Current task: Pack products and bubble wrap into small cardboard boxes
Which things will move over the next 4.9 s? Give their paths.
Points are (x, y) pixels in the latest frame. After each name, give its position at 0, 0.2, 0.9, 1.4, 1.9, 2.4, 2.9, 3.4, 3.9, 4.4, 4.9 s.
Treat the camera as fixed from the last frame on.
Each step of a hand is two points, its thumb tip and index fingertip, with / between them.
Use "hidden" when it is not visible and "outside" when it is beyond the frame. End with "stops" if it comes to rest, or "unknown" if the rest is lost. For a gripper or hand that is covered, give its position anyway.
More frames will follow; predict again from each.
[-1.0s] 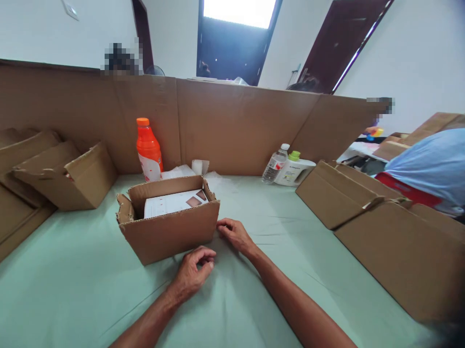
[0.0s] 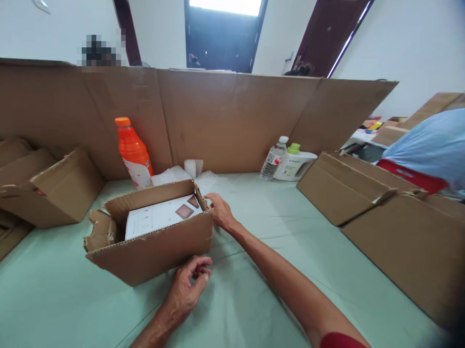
small bubble wrap sheet: (219, 184) (219, 184) (220, 183) (244, 207) (226, 252) (226, 272) (230, 271) (230, 273) (228, 270) (233, 255) (230, 260)
left hand: (208, 274)/(211, 263) (208, 272)/(212, 265) (208, 273)/(213, 265) (211, 276)/(213, 267) (205, 276)/(201, 246) (207, 283)/(211, 261) (209, 282)/(213, 274) (212, 286)/(213, 279) (211, 288)/(212, 279) (209, 287)/(212, 280) (207, 287)/(213, 276)
right hand: (208, 207)/(203, 197) (207, 197)/(201, 190) (209, 190)/(207, 192) (252, 206)/(248, 207) (228, 262)/(222, 263) (238, 280)/(237, 283) (240, 276)/(237, 275) (242, 267)/(237, 266) (241, 268)/(236, 268) (243, 256)/(238, 257) (246, 262)/(239, 259)

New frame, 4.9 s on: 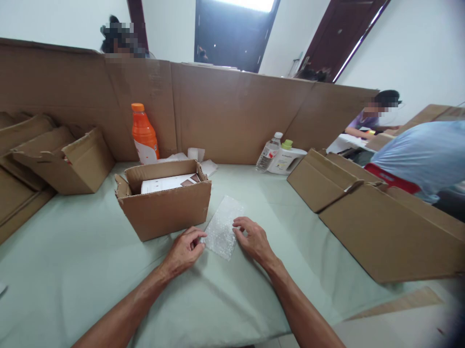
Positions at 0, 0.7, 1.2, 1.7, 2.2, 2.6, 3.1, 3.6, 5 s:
small bubble wrap sheet: (224, 227) (223, 224) (219, 231) (218, 232) (217, 231) (217, 230) (217, 230) (218, 229) (216, 244)
left hand: (204, 244)/(209, 238) (195, 248)/(207, 231) (203, 245)/(209, 246) (203, 244)/(206, 246) (203, 242)/(208, 234) (204, 242)/(209, 233) (203, 246)/(207, 230) (203, 246)/(210, 242) (210, 256)/(214, 243)
right hand: (237, 230)/(231, 228) (224, 249)/(219, 250) (227, 247)/(222, 249) (228, 245)/(224, 245) (223, 249)/(221, 247) (220, 253)/(218, 251) (226, 249)/(218, 247) (226, 247)/(220, 244) (225, 257)/(221, 252)

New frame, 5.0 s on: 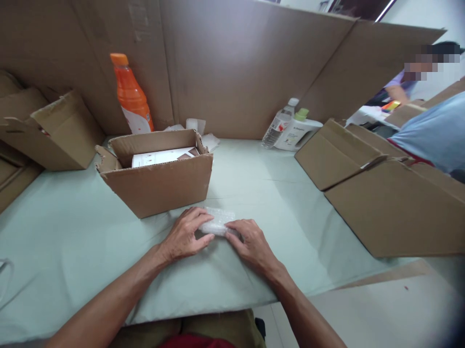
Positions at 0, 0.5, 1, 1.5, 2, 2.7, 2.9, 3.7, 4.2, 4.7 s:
open cardboard box with white product: (160, 174) (160, 174) (160, 174) (160, 174) (160, 174) (152, 174) (150, 174) (156, 174) (173, 172) (213, 201)
small bubble wrap sheet: (217, 221) (216, 229) (218, 235) (217, 237) (215, 234) (161, 150) (131, 162) (120, 158) (146, 183) (166, 202)
left hand: (210, 232)/(215, 220) (207, 228)/(212, 215) (206, 233)/(216, 224) (207, 229)/(212, 229) (141, 187)/(125, 159) (125, 192)/(121, 181) (125, 192)/(120, 181) (125, 184)/(98, 164) (141, 191)/(118, 174) (164, 238)/(140, 211)
right hand: (226, 233)/(222, 229) (226, 230)/(225, 221) (225, 236)/(220, 222) (223, 233)/(220, 231) (223, 230)/(222, 230) (164, 139)/(169, 142) (124, 146)/(129, 152) (111, 149)/(106, 144) (194, 180)/(202, 168) (227, 224)/(236, 211)

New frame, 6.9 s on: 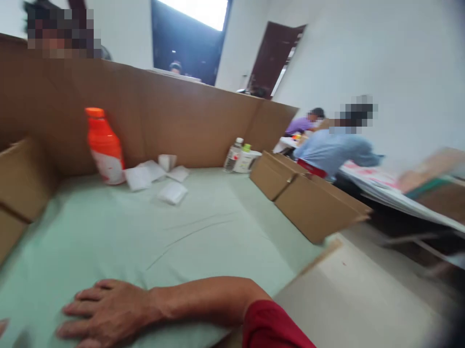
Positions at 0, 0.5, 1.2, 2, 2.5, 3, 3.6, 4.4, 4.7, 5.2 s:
open cardboard box with white product: (320, 207) (320, 207) (321, 230) (166, 261) (156, 237) (136, 221) (136, 220) (148, 216) (151, 195) (151, 195)
long bubble wrap sheet: (173, 193) (173, 193) (173, 193) (173, 193) hidden hidden (209, 198) (215, 266) (215, 266) (213, 258)
right hand: (74, 344)/(63, 327) (266, 205)/(264, 197) (320, 219)/(323, 222) (240, 247)/(234, 238) (199, 220)/(183, 222) (182, 198)/(175, 188) (224, 206)/(220, 205) (188, 231)/(181, 216) (200, 218)/(194, 208) (214, 207)/(213, 206)

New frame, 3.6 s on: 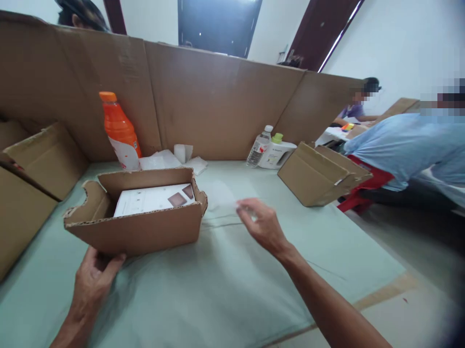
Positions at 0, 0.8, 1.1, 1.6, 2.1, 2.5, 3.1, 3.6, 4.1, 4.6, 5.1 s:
open cardboard box with white product: (138, 215) (146, 213) (153, 190) stops
long bubble wrap sheet: (222, 196) (222, 279) (222, 279) (222, 266) (223, 261) (221, 262) (218, 256) (215, 243) (212, 239) (212, 246) (211, 242)
right hand: (239, 209)/(234, 208) (192, 234)/(187, 214) (209, 219)/(204, 207) (228, 208)/(227, 205) (229, 214)/(225, 206) (230, 216)/(227, 210) (250, 328)/(233, 318) (241, 285)/(236, 288) (226, 299)/(216, 288) (229, 287)/(220, 286) (222, 290)/(211, 284)

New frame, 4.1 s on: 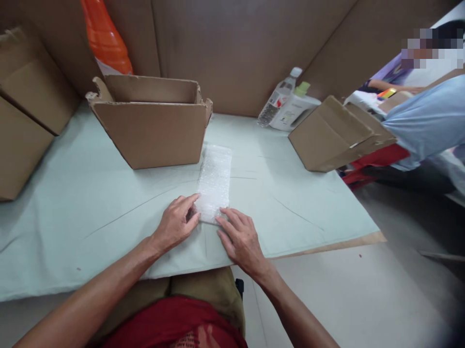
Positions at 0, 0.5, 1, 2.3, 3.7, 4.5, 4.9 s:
long bubble wrap sheet: (214, 185) (214, 190) (213, 187) (210, 193) (202, 204) (206, 212) (207, 204)
left hand: (196, 211)/(202, 195) (198, 222)/(211, 214) (198, 211)/(206, 197) (199, 221)/(206, 208) (195, 214)/(200, 195) (197, 209)/(202, 201) (196, 209)/(189, 182)
right hand: (222, 229)/(214, 221) (226, 221)/(218, 219) (219, 223)/(210, 217) (221, 222)/(215, 215) (218, 216)/(207, 207) (210, 226)/(207, 210) (216, 212)/(214, 203)

